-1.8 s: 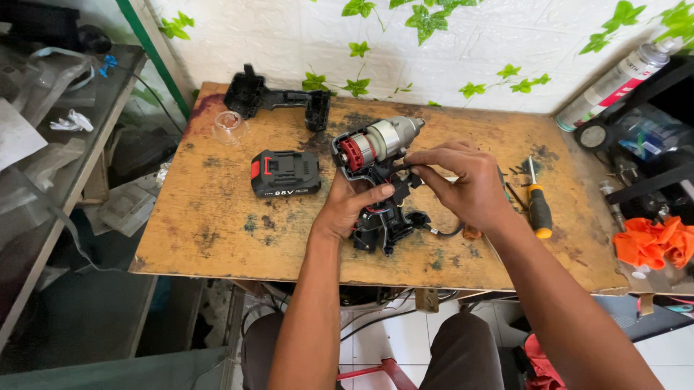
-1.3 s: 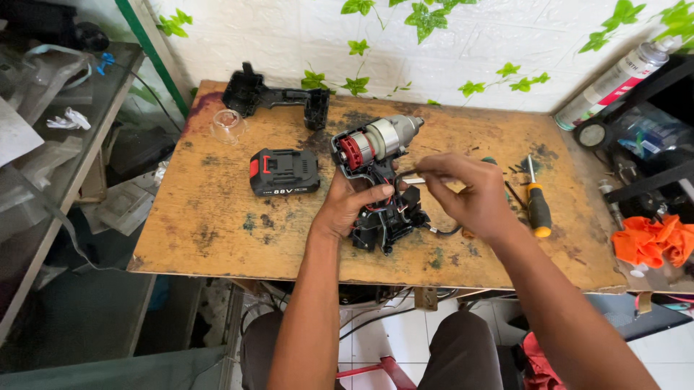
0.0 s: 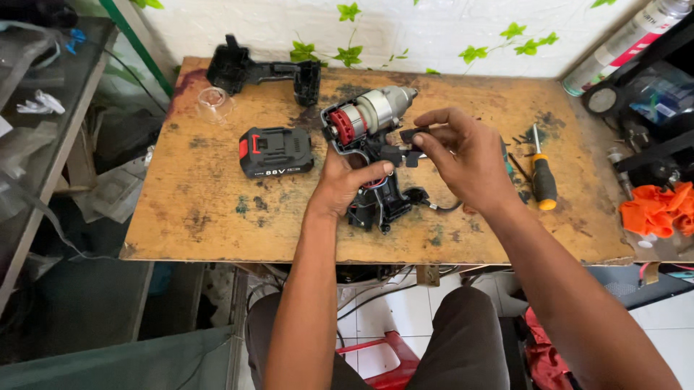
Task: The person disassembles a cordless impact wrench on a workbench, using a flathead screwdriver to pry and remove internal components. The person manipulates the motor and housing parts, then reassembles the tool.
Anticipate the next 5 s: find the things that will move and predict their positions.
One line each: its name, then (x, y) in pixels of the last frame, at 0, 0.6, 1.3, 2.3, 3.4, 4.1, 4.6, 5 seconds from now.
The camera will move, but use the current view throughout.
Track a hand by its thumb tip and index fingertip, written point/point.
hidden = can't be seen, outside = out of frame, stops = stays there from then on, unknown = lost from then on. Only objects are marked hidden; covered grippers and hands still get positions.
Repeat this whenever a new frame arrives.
right hand: (421, 140)/(419, 119) (411, 157)/(399, 135) (403, 170)/(402, 144) (402, 157)/(413, 135) (406, 168)/(409, 145) (402, 162)/(403, 134) (402, 161)/(397, 134) (405, 161)/(397, 138)

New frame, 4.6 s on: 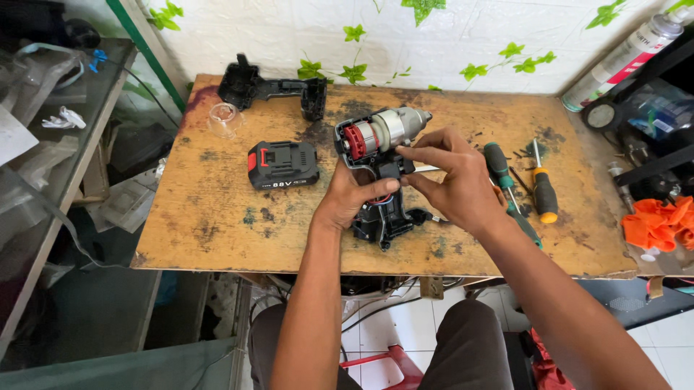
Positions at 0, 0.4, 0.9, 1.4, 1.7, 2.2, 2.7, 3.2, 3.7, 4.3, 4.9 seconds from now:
left hand: (405, 187)/(387, 135) (406, 181)/(385, 133) (378, 157)/(370, 139) (397, 185)/(379, 140) (392, 170)/(376, 134) (407, 189)/(385, 137) (408, 188)/(389, 137) (407, 190)/(390, 140) (401, 182)/(385, 139) stops
right hand: (404, 173)/(400, 148) (407, 174)/(400, 152) (419, 168)/(420, 142) (413, 169)/(419, 150) (416, 168)/(423, 148) (415, 175)/(411, 153) (411, 177)/(408, 158) (405, 176)/(403, 158) (407, 179)/(403, 160) (414, 171)/(409, 155) (410, 178)/(429, 155)

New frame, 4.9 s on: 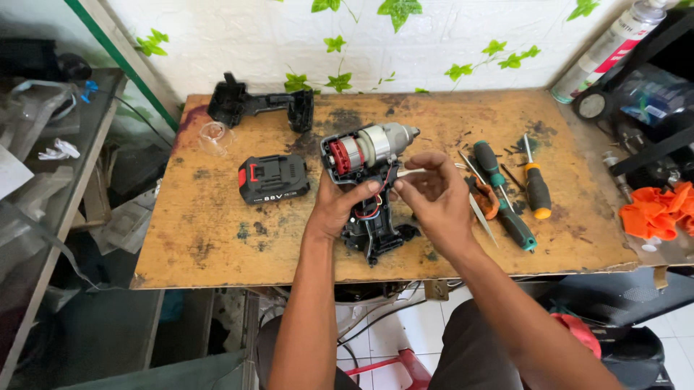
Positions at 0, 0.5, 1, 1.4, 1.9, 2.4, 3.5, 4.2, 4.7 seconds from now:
opened cordless impact wrench with exposed motor: (367, 182) (370, 183) (372, 186) (370, 190) (372, 189) (369, 189) (368, 194) (375, 196) (374, 196)
left hand: (386, 187)/(369, 150) (383, 191)/(366, 152) (388, 195)/(371, 155) (384, 197)/(366, 161) (391, 201)/(371, 162) (397, 199)/(373, 161) (362, 181)/(357, 166) (392, 222)/(373, 173) (371, 198)/(360, 161)
right hand: (394, 186)/(411, 161) (392, 176)/(389, 171) (388, 178)/(393, 177) (386, 188)/(382, 181) (395, 192)/(395, 186) (401, 183)/(395, 173) (393, 184)/(395, 185) (387, 179)/(390, 181) (408, 176)/(407, 176)

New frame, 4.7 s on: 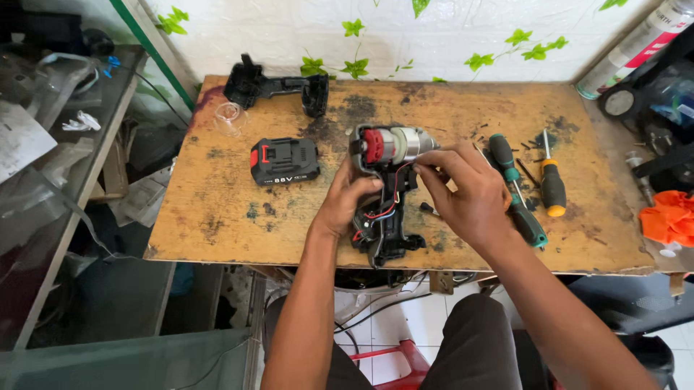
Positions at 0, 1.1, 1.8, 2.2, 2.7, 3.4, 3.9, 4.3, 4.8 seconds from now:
left hand: (380, 184)/(371, 147) (381, 181)/(363, 173) (381, 168)/(382, 165) (374, 172)/(374, 170) (376, 174)/(376, 173) (376, 176)/(377, 173) (377, 182)/(379, 178) (383, 188)/(381, 182) (386, 191)/(385, 184)
right hand: (418, 162)/(417, 161) (393, 175)/(393, 168) (389, 152)/(393, 145) (413, 181)/(417, 169) (408, 175)/(408, 168) (401, 180)/(390, 163) (398, 183)/(391, 162) (399, 182)/(398, 165) (399, 183)/(401, 166)

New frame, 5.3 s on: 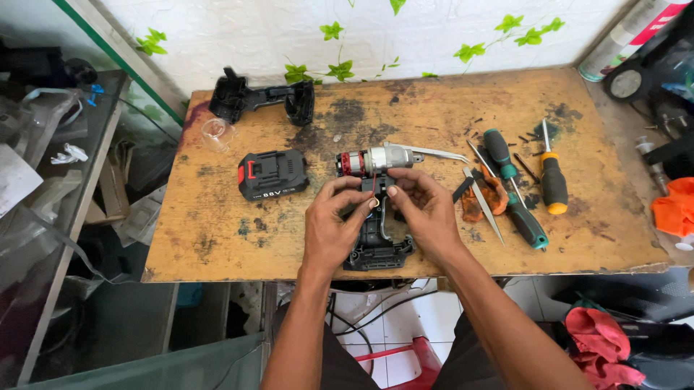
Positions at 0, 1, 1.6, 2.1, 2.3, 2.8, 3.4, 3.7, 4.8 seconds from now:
left hand: (373, 201)/(372, 193) (366, 186)/(366, 178) (362, 198)/(369, 185) (369, 189)/(369, 179) (372, 188)/(370, 183) (367, 188)/(369, 182) (360, 185)/(364, 179) (361, 182)/(365, 176) (342, 175)/(354, 169)

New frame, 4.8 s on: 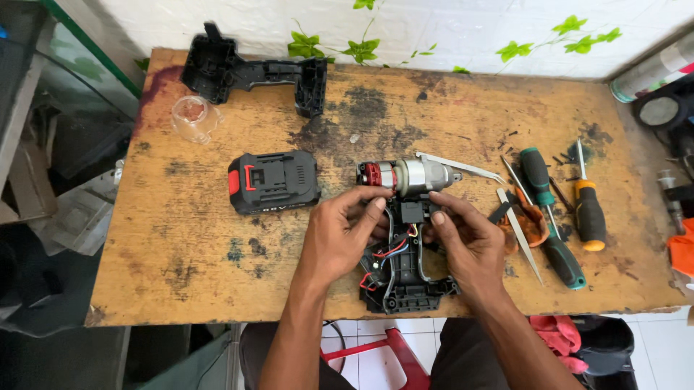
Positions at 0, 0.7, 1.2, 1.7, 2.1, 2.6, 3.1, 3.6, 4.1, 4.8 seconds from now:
opened cordless impact wrench with exposed motor: (406, 222) (403, 221) (401, 223) (402, 222) (401, 223) (403, 223) (414, 227) (418, 228) (422, 222) (409, 176)
left hand: (380, 203)/(393, 195) (381, 234)/(393, 200) (379, 224)/(395, 198) (389, 235)/(398, 203) (389, 231)/(396, 202) (397, 214)/(398, 205) (418, 210)/(392, 224) (450, 208)/(423, 224) (441, 204)/(408, 198) (429, 180)/(403, 161)
right hand: (437, 216)/(435, 194) (435, 219)/(434, 199) (430, 220)/(431, 197) (432, 220)/(430, 198) (432, 218)/(431, 195) (428, 216)/(426, 192) (436, 218)/(434, 196) (445, 221)/(445, 198) (455, 220)/(456, 194) (498, 211)/(485, 176)

